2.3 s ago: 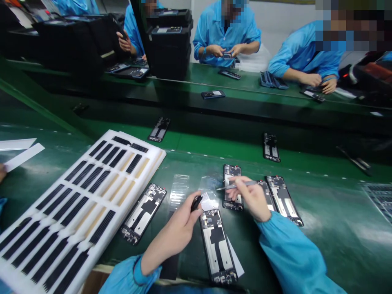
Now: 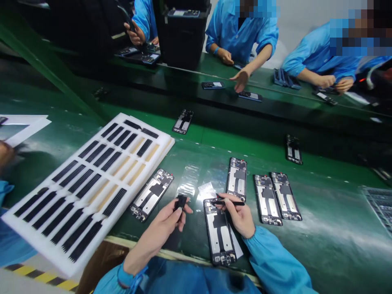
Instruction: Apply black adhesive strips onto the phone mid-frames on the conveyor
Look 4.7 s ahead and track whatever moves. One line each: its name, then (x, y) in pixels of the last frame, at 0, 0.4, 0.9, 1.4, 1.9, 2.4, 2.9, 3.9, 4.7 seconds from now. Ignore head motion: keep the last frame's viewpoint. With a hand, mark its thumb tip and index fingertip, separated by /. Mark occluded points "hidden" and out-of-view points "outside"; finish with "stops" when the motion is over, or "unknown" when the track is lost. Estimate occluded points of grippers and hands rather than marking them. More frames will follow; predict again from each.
black tweezers: (229, 203) (228, 204) (291, 249) (244, 277) (237, 271) (235, 271) (241, 275) (241, 281) (231, 236)
phone mid-frame: (219, 231) (219, 231) (218, 226) (217, 223) (216, 222) (217, 223) (218, 226) (224, 228) (222, 228)
small black plastic module: (181, 203) (181, 224) hidden hidden hidden (223, 254) stops
left hand: (183, 207)/(189, 200) (191, 225)/(197, 217) (219, 260)/(231, 250) (223, 264)/(232, 251) (222, 255)/(229, 239) (217, 272)/(229, 263) (219, 272)/(228, 263) (210, 274)/(233, 269) (211, 270)/(229, 268)
right hand: (225, 199)/(217, 195) (224, 202)/(216, 201) (289, 232)/(276, 218) (246, 282)/(231, 248) (242, 271)/(233, 250) (243, 277)/(230, 248) (244, 276)/(230, 249) (241, 282)/(233, 247) (231, 231)/(233, 231)

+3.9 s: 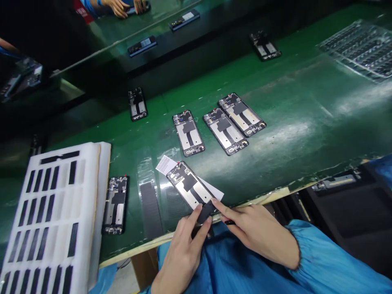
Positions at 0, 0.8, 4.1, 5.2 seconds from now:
black tweezers: (229, 221) (207, 190) (130, 243) (127, 255)
phone mid-frame: (192, 190) (191, 190) (202, 50) (202, 50)
small black plastic module: hidden hidden (96, 244) (118, 238)
left hand: (198, 235)/(213, 219) (197, 232)/(213, 220) (96, 246)/(114, 245) (118, 237)/(137, 227)
right hand: (232, 221)/(211, 199) (204, 188)/(209, 185) outside/(134, 275) outside/(130, 274)

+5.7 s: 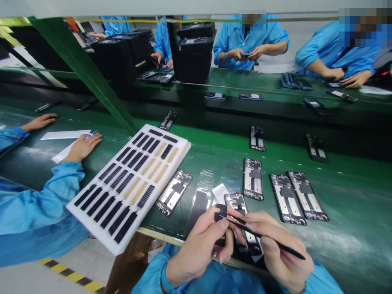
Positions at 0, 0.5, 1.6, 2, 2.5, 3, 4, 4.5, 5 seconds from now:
black tweezers: (265, 237) (244, 187) (253, 168) (255, 165) (255, 167) (262, 166) (282, 197) (238, 191) (241, 190)
small black plastic module: (220, 217) (201, 201) hidden hidden hidden (226, 173) (248, 200) hidden hidden
left hand: (230, 219)/(239, 218) (206, 202)/(211, 210) (189, 204)/(203, 193) (217, 181)/(229, 173) (221, 180)/(234, 172) (231, 175)/(234, 172) (252, 197)/(263, 199) (195, 206)/(204, 195) (208, 210)/(221, 198)
right hand: (264, 244)/(248, 231) (245, 180)/(240, 186) (250, 164)/(244, 169) (253, 159)/(248, 166) (255, 161)/(249, 168) (264, 162)/(254, 166) (283, 195)/(267, 194) (239, 185)/(232, 190) (240, 187)/(234, 191)

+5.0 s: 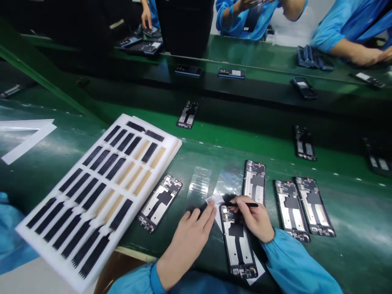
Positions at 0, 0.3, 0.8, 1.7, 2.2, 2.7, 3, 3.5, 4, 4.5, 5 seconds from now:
black tweezers: (240, 204) (242, 204) (243, 205) (241, 202) (258, 208) (247, 209) (247, 210) (245, 211) (249, 209) (321, 292) (256, 287)
phone mid-frame: (237, 241) (237, 241) (237, 241) (237, 241) (237, 241) (237, 241) (237, 241) (237, 241) (238, 242) (237, 235) (235, 231)
left hand: (199, 224)/(215, 209) (202, 220)/(217, 206) (200, 221)/(217, 205) (200, 222)/(217, 205) (203, 223)/(214, 205) (212, 238)/(218, 217) (213, 242)/(220, 222) (213, 247)/(221, 229) (224, 261)/(233, 244) (250, 280)/(256, 264) (233, 261)/(247, 249)
right hand: (238, 201)/(231, 203) (240, 200)/(232, 203) (240, 201)/(232, 204) (238, 201)/(230, 203) (256, 202)/(244, 191) (246, 206)/(235, 197) (246, 207)/(234, 202) (245, 209)/(233, 208) (254, 207)/(237, 200) (310, 268)/(284, 245) (264, 293)/(249, 258)

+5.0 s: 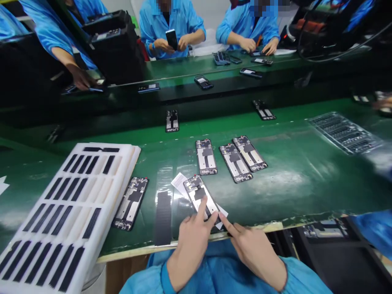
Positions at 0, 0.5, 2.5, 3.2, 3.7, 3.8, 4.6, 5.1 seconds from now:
black tweezers: (229, 233) (225, 231) hidden hidden (204, 160) (200, 155) (182, 183) (181, 185)
phone mid-frame: (203, 199) (204, 201) hidden hidden hidden (232, 105) stops
phone mid-frame: (263, 109) (263, 109) hidden (192, 199) stops
small black plastic module: hidden hidden hidden hidden (96, 220) (97, 219) (145, 216) (149, 213)
left hand: (207, 223)/(214, 208) (204, 227)/(196, 197) (121, 196)/(127, 187) (108, 199)/(103, 195) (87, 233)/(94, 229) (87, 230)/(95, 227) (150, 214)/(153, 209) (156, 226)/(168, 200)
right hand: (236, 235)/(219, 215) (223, 225)/(223, 220) unknown

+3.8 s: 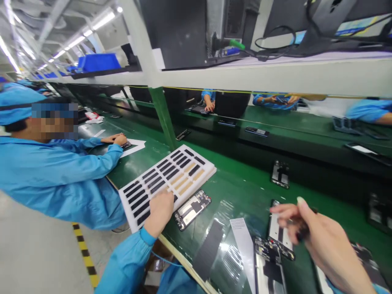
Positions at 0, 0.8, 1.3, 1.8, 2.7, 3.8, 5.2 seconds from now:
black tweezers: (304, 229) (245, 228) (243, 229) (250, 234) (251, 236) (285, 213) (283, 213)
small black plastic module: (174, 198) (204, 228) (210, 229) (216, 231) (217, 233) hidden (253, 217)
left hand: (169, 201)/(170, 203) (210, 230)/(210, 227) (201, 243)/(218, 229) (218, 216)/(225, 226) (225, 224)/(231, 229) (242, 216)/(259, 207) (243, 217)/(261, 208)
right hand: (294, 204)/(280, 222) (242, 223)/(237, 228) (240, 224)/(234, 223) (252, 228)/(244, 224) (248, 228)/(238, 224) (284, 207)/(277, 211) (281, 208)/(273, 209)

